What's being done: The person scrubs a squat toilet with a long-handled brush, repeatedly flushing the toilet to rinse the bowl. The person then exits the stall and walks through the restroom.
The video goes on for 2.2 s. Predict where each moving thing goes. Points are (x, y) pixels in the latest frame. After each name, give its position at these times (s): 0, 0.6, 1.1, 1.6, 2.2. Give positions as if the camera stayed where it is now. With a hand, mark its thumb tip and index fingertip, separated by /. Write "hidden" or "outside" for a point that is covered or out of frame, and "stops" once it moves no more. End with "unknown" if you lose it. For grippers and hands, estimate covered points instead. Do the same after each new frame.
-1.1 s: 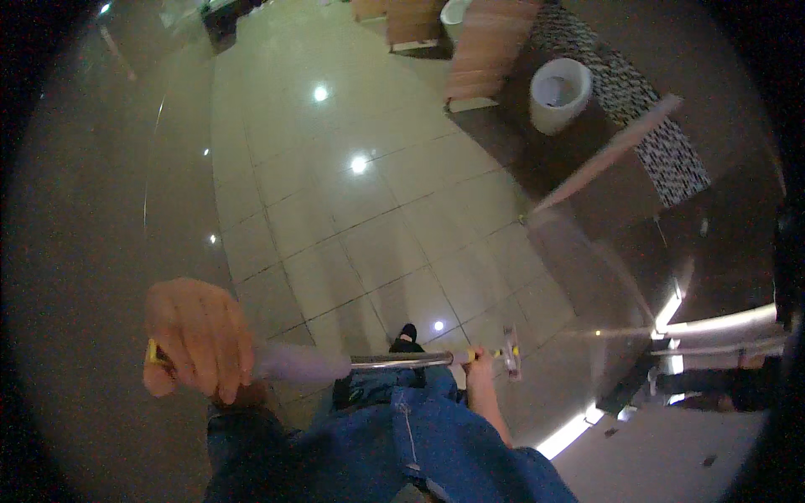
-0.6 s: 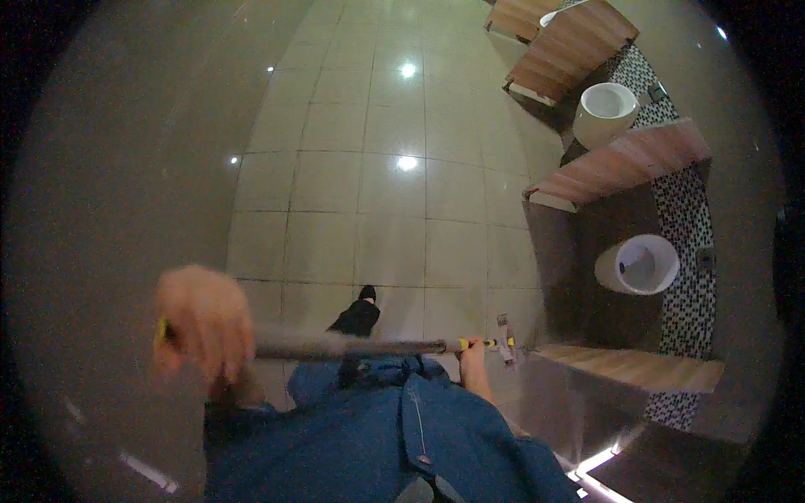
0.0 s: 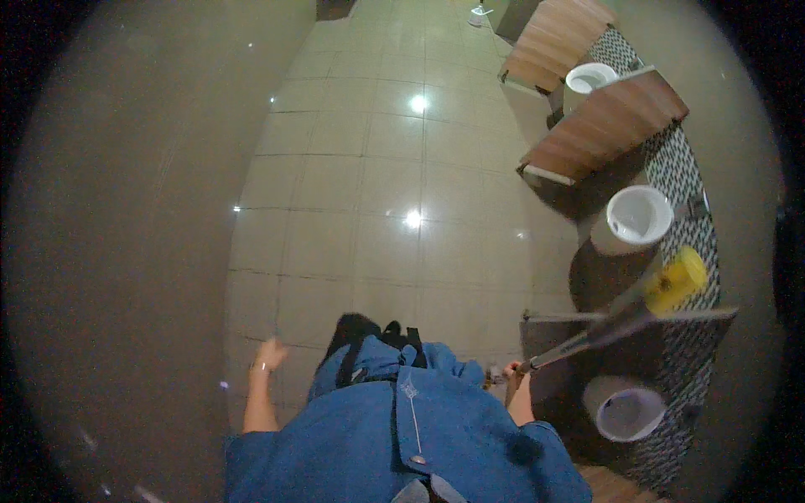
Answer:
long-handled mop with gray and yellow grip: (572, 345) (566, 234) (553, 94) (534, 54) (518, 16)
left hand: (274, 357)/(270, 356) (322, 98)/(321, 102) (365, 93)/(367, 96) outside outside
right hand: (508, 367)/(505, 373) (509, 196)/(503, 194) (506, 87)/(508, 88) (500, 52)/(500, 52) (497, 24)/(496, 24)

